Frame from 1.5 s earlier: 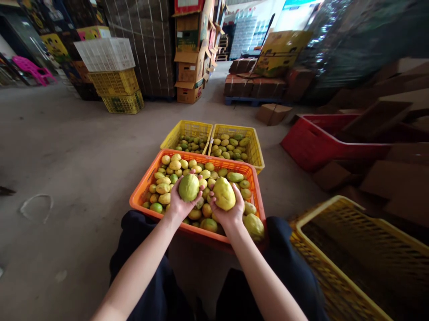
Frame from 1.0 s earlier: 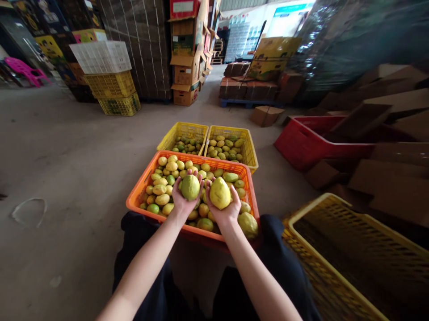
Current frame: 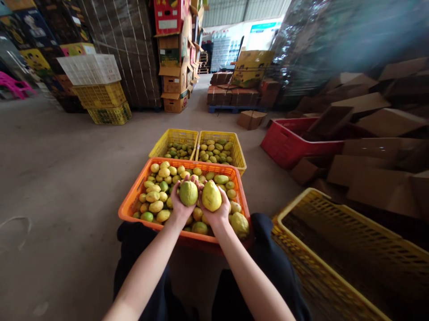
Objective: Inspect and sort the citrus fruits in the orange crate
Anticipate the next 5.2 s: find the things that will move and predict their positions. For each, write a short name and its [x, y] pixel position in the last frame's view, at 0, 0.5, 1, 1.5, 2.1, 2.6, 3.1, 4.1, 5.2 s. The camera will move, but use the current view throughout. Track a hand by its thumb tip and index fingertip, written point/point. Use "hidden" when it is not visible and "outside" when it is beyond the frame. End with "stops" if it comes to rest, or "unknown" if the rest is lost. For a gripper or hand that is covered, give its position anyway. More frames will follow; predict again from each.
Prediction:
green citrus fruit: [188, 193] [188, 194] [186, 197] [184, 217] [186, 192] [186, 190] [186, 190] [160, 187] hidden
pear-shaped yellow citrus fruit: [211, 196] [211, 197] [213, 200] [219, 218] [208, 194] [211, 195] [213, 193] [172, 141] hidden
left hand: [181, 182]/[186, 173] [182, 183]/[187, 174] [182, 180]/[185, 184] [185, 188]/[179, 203] [180, 185]/[184, 176] [181, 181]/[184, 173] [179, 180]/[183, 171] [152, 182]/[155, 174] unknown
right hand: [215, 187]/[211, 181] [215, 187]/[210, 181] [217, 188]/[212, 184] [219, 203]/[214, 203] [211, 187]/[207, 180] [218, 183]/[212, 180] [218, 184]/[214, 175] [188, 138]/[186, 139] [218, 193]/[220, 190]

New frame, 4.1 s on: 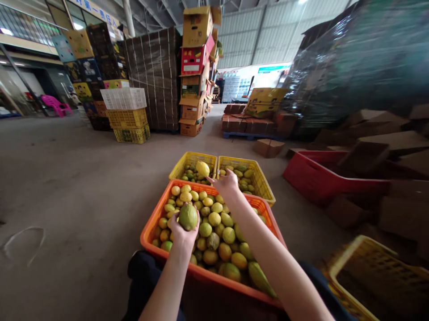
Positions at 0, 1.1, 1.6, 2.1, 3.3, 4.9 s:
yellow-green citrus fruit: hidden hidden [209, 231] hidden [133, 224] [216, 222]
right hand: [220, 167]/[217, 168] [257, 233]/[259, 230] [274, 237]/[277, 233] [266, 235]/[269, 231] [207, 254]/[206, 259] [230, 232]/[234, 215]

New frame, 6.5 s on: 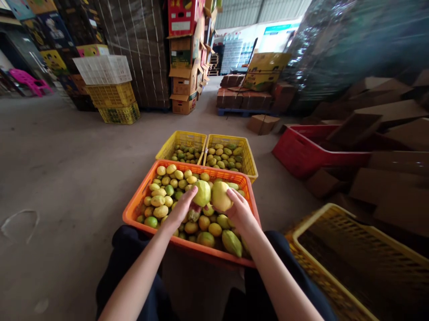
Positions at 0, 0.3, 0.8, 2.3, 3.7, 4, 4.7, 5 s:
yellow-green citrus fruit: [201, 193] [198, 194] [196, 197] [196, 191] [193, 198] [192, 201] [184, 199] [183, 199]
smooth yellow citrus fruit: [222, 196] [219, 199] [215, 201] [217, 193] [218, 206] stops
left hand: [199, 186]/[206, 191] [195, 185]/[205, 197] [193, 187]/[198, 210] [190, 188]/[190, 187] [186, 187]/[196, 190] [184, 191]/[196, 193] [176, 189]/[186, 190] [177, 192]/[185, 189]
right hand: [224, 188]/[220, 188] [219, 187]/[215, 190] [215, 189]/[212, 190] [220, 191]/[218, 186] [218, 193]/[213, 196] [218, 193]/[214, 195] [220, 196]/[214, 198] [222, 195]/[216, 196]

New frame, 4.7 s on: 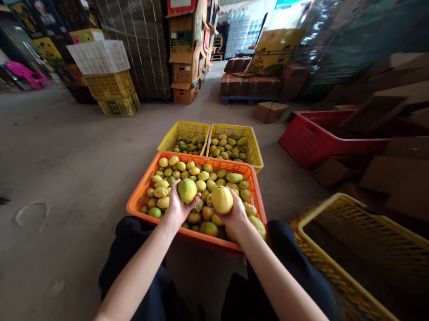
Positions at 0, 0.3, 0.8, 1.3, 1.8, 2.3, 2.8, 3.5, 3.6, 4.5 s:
yellow-green citrus fruit: [187, 190] [186, 190] [189, 193] [195, 200] [195, 200] [193, 194] [192, 195] [190, 192] [191, 191] [190, 184]
smooth yellow citrus fruit: [222, 199] [222, 196] [218, 199] [220, 203] [218, 207] [210, 199] [210, 199] [212, 198] [212, 198] [212, 190]
left hand: [179, 181]/[190, 181] [180, 183]/[188, 180] [184, 185]/[193, 183] [191, 187]/[198, 193] [189, 186]/[198, 185] [186, 186]/[193, 183] [187, 186]/[193, 185] [185, 185]/[196, 188] [185, 185]/[198, 188] [188, 177]/[197, 178]
right hand: [225, 187]/[218, 189] [226, 186]/[221, 186] [220, 184]/[217, 189] [223, 189]/[221, 190] [224, 192]/[217, 197] [214, 189]/[209, 189] [211, 190]/[208, 191] [211, 188]/[206, 189] [212, 189]/[205, 190] [211, 193]/[211, 179]

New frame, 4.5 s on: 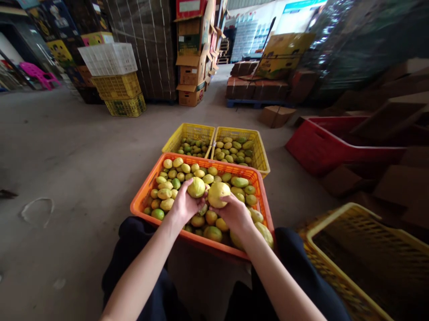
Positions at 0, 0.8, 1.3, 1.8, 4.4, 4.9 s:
smooth yellow citrus fruit: [219, 194] [225, 193] [232, 199] [230, 198] [249, 143] hidden
left hand: [194, 179]/[203, 181] [210, 202]/[205, 180] [191, 180]/[202, 178] [192, 179]/[196, 168] unknown
right hand: [218, 198]/[218, 183] [214, 199]/[222, 182] [236, 184]/[224, 179] [238, 186]/[233, 176] [257, 152]/[262, 150] [256, 202]/[264, 201]

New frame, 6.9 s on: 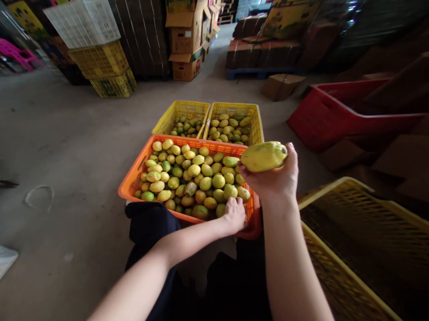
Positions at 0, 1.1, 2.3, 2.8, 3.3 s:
large bumpy yellow-green citron: [263, 156] [234, 164] [217, 169] [201, 173] [188, 174]
small yellow lemon: hidden [195, 167] [200, 165] [187, 174] hidden
left hand: [246, 218]/[242, 206] [195, 156]/[198, 160] [195, 156]/[198, 152] [181, 159]/[196, 166] unknown
right hand: [290, 142]/[264, 147] [248, 147]/[238, 153] [213, 164]/[215, 166] [211, 161]/[198, 179] [199, 163]/[188, 179]

